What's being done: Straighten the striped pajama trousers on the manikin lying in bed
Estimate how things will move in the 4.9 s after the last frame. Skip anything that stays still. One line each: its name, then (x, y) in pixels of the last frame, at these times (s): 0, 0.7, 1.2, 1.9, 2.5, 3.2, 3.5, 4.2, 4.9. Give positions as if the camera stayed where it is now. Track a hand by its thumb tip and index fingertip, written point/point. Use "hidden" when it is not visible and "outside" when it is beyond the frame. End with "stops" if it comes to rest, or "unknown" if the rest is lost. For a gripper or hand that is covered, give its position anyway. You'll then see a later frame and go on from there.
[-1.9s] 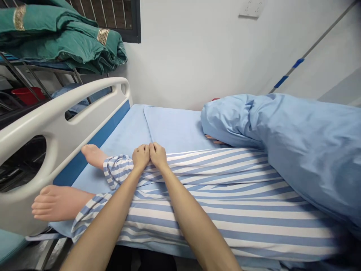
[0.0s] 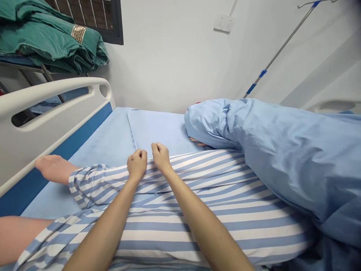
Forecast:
blue and white striped pajama trousers: (178, 207) (192, 204) (178, 204) (185, 203) (184, 203) (180, 204) (185, 205) stops
left hand: (143, 151)/(144, 159) (155, 140)/(154, 146) (158, 146)/(158, 154) (162, 150)/(160, 157) (175, 145)/(175, 152) (177, 149)/(177, 155) (180, 150)/(179, 156) (182, 146)/(182, 153) (182, 148)/(181, 153)
right hand: (154, 143)/(157, 153) (160, 144)/(159, 154) (163, 144)/(163, 153) (168, 146)/(169, 154) (181, 140)/(183, 147) (183, 143)/(186, 151) (186, 143)/(187, 152) (189, 142)/(189, 151) (193, 144)/(195, 152)

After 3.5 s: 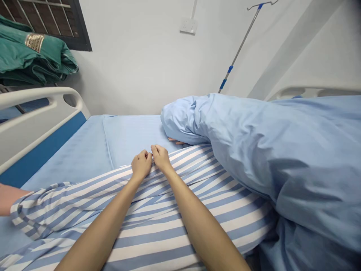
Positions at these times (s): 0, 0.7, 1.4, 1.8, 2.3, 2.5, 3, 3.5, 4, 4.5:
blue and white striped pajama trousers: (153, 211) (154, 210) (154, 211) (162, 208) (159, 206) (155, 206) (157, 205) (162, 200) (167, 207) (173, 207)
left hand: (149, 153)/(150, 158) (151, 148)/(153, 155) (152, 150)/(153, 155) (161, 138)/(162, 146) (164, 143)/(166, 150) (164, 143)/(166, 149) (164, 144)/(166, 149) (173, 134)/(176, 142) (175, 140)/(175, 144) (176, 142)/(176, 146)
right hand: (153, 145)/(156, 153) (156, 144)/(157, 153) (161, 145)/(164, 152) (165, 141)/(168, 149) (169, 139)/(172, 147) (168, 139)/(170, 147) (169, 142)/(171, 149) (181, 133)/(178, 144) (180, 133)/(176, 141) (193, 132)/(190, 141)

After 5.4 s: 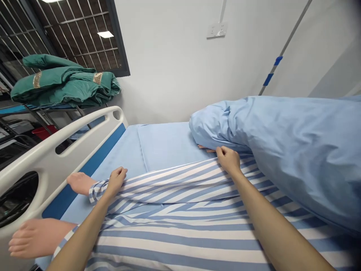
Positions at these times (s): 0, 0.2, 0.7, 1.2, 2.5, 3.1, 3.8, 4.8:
blue and white striped pajama trousers: (189, 212) (186, 212) (170, 211) (163, 214) (175, 212) (183, 211) (182, 211) (189, 214)
left hand: (128, 169)/(125, 176) (128, 173)/(126, 178) (127, 173)/(129, 175) (127, 176)/(129, 175) (129, 165)/(133, 171) (131, 165)/(133, 172) (136, 166)/(141, 173) (140, 167)/(143, 173)
right hand: (219, 148)/(219, 156) (217, 149)/(218, 157) (150, 154)/(154, 162) (125, 166)/(129, 173) (126, 160)/(130, 168) (134, 165)/(137, 172) (139, 161)/(141, 169) (143, 164)/(144, 172)

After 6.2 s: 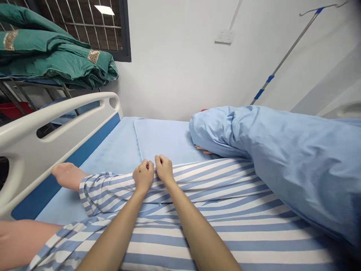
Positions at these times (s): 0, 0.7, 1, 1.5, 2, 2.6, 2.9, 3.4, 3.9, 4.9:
left hand: (149, 161)/(150, 168) (160, 154)/(162, 162) (161, 156)/(162, 163) (162, 158)/(164, 165) (164, 158)/(164, 167) (175, 156)/(176, 162) (174, 155)/(176, 162) (176, 155)/(176, 164) (183, 150)/(184, 157) (183, 155)/(185, 161)
right hand: (157, 155)/(160, 164) (166, 151)/(166, 160) (165, 153)/(167, 161) (169, 152)/(171, 161) (176, 150)/(177, 158) (184, 149)/(185, 156) (181, 149)/(183, 156) (185, 152)/(189, 162) (190, 150)/(191, 159) (194, 144)/(197, 154)

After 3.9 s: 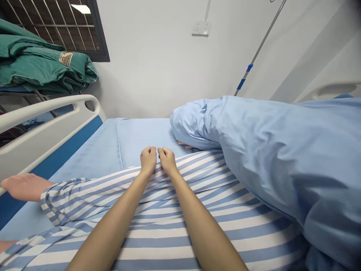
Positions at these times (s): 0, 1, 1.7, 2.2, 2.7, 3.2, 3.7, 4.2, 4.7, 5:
blue and white striped pajama trousers: (164, 211) (161, 211) (165, 212) (166, 214) (166, 213) (169, 211) (175, 214) (174, 210) (175, 212) (181, 210)
left hand: (153, 149)/(155, 156) (156, 154)/(159, 160) (160, 148)/(163, 154) (167, 150)/(170, 157) (167, 152)/(169, 157) (172, 151)/(173, 158) (184, 147)/(187, 152) (185, 148)/(185, 152) (185, 148)/(187, 152) (194, 138)/(197, 143)
right hand: (159, 148)/(161, 158) (161, 142)/(165, 152) (167, 147)/(169, 156) (170, 145)/(173, 154) (172, 147)/(177, 154) (179, 145)/(182, 154) (189, 141)/(191, 148) (185, 142)/(189, 149) (190, 144)/(192, 152) (199, 141)/(197, 146)

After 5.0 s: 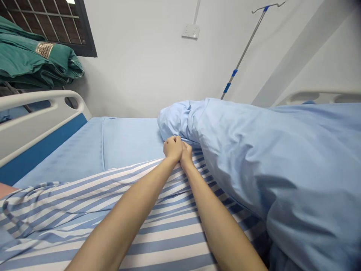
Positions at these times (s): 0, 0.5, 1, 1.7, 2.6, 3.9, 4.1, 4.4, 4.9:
blue and white striped pajama trousers: (158, 212) (155, 215) (155, 213) (139, 209) (121, 222) outside (98, 258) (122, 235) (137, 232)
left hand: (175, 139)/(179, 144) (175, 146)/(177, 149) (176, 147)/(178, 150) (80, 172)/(81, 176) unknown
right hand: (180, 141)/(178, 147) (179, 141)/(179, 148) (186, 142)/(186, 149) (183, 143)/(182, 150) (123, 191)/(128, 203) outside outside (6, 242)/(14, 251) (3, 248)/(13, 253)

